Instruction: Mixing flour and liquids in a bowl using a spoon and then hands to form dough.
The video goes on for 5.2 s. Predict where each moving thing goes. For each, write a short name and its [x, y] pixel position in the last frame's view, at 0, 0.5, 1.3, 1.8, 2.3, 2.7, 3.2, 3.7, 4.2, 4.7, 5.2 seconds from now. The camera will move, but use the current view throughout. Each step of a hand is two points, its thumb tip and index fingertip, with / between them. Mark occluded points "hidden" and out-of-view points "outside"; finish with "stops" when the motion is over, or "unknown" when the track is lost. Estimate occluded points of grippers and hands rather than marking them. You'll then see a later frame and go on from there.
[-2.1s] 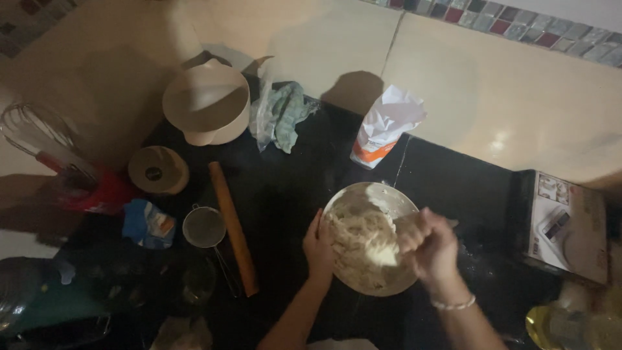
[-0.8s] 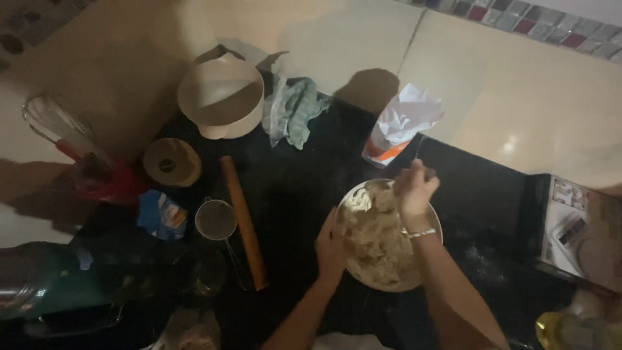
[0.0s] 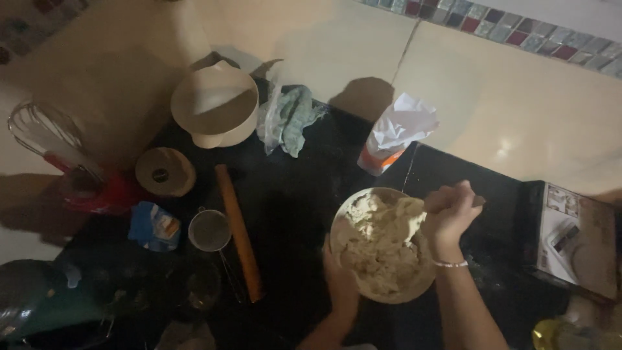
metal spoon: [428, 206] [413, 199] [393, 189] [383, 236] [358, 196] [388, 209] [388, 205] [388, 202] [389, 198] [412, 217] [409, 264]
left hand: [344, 253]/[326, 236] [337, 221]/[339, 210] [334, 229]/[334, 216] [329, 227]/[336, 216] [341, 220]/[342, 215] [327, 217]/[330, 212] [312, 214]/[335, 208] [334, 225]/[334, 211] [348, 228]/[340, 214] [338, 228]/[338, 214] [334, 230]/[334, 218]
right hand: [459, 182]/[459, 205] [347, 189]/[363, 202] [381, 179]/[383, 203] [376, 222]/[383, 238] [350, 179]/[359, 206] [401, 175]/[398, 194] [347, 194]/[353, 209] [356, 202]/[370, 224] [373, 186]/[379, 196] [403, 222]/[409, 220] [415, 262]/[419, 269]

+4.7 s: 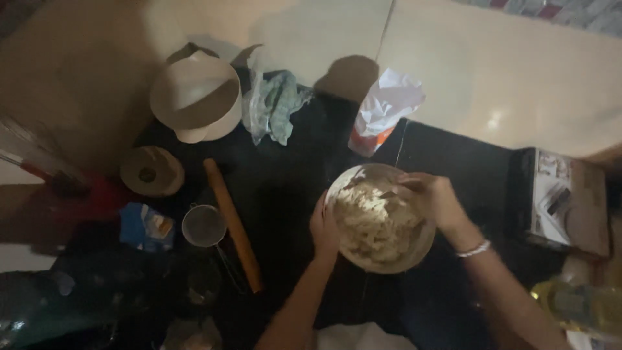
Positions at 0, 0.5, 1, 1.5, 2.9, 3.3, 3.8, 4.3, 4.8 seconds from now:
metal spoon: [400, 187] [400, 232] [414, 233] [428, 233] [396, 252] [408, 209] [408, 241] [416, 221] [415, 206]
left hand: [328, 205]/[328, 192] [325, 208]/[324, 196] [324, 204]/[326, 190] [339, 187]/[339, 177] [338, 199]/[334, 188] [333, 208]/[329, 196] [329, 209]/[326, 195] [340, 185]/[334, 176] [361, 183]/[370, 175]
right hand: [392, 193]/[398, 190] [406, 230]/[410, 236] [369, 213]/[375, 216] [447, 230]/[453, 243] [398, 257]/[398, 256] [406, 217]/[407, 213] [405, 249]/[408, 246] [437, 227]/[446, 238] [433, 208]/[425, 210]

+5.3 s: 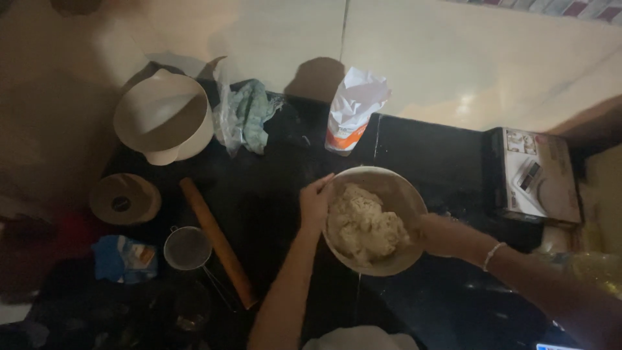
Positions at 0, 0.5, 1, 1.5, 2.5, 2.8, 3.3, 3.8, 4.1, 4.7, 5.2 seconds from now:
round mixing bowl of dough: [374, 222] [371, 225] [371, 230] [367, 226] [374, 227] [379, 228] [377, 232] [372, 231] [373, 233] [376, 234] [382, 229]
metal spoon: [413, 236] [389, 242] [386, 205] [393, 225] [411, 211] [427, 241] [387, 267] [387, 214] [395, 224] [408, 206] [417, 225]
left hand: [331, 184]/[333, 174] [319, 212]/[316, 197] [318, 218]/[315, 204] [320, 228]/[312, 215] [335, 185]/[339, 177] [334, 189]/[334, 180] [327, 230]/[320, 216] [325, 239]/[315, 223] [323, 238]/[314, 224] [345, 189]/[341, 176] [342, 193]/[343, 180]
right hand: [417, 240]/[416, 238] [393, 244]/[392, 245] [389, 211]/[389, 210] [405, 233]/[405, 226] [428, 220]/[422, 215] [420, 235]/[428, 248] [394, 268]/[391, 273] [398, 218]/[387, 217] [406, 246]/[399, 238] [408, 205]/[418, 213] [423, 226]/[421, 226]

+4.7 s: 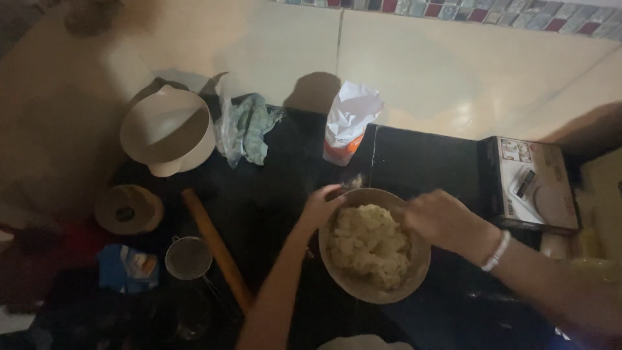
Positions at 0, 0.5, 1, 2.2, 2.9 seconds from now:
round mixing bowl of dough: [374, 246] [380, 241] [379, 245] [365, 239] [307, 211]
metal spoon: [404, 218] [415, 236] [407, 275] [382, 270] hidden
left hand: [343, 201]/[339, 188] [339, 205]/[341, 192] [330, 231]/[322, 215] [315, 250]/[307, 234] [257, 218]/[250, 209]
right hand: [404, 217]/[414, 224] [421, 238]/[419, 238] [408, 285]/[408, 287] [386, 278]/[380, 272] [355, 113]/[349, 111]

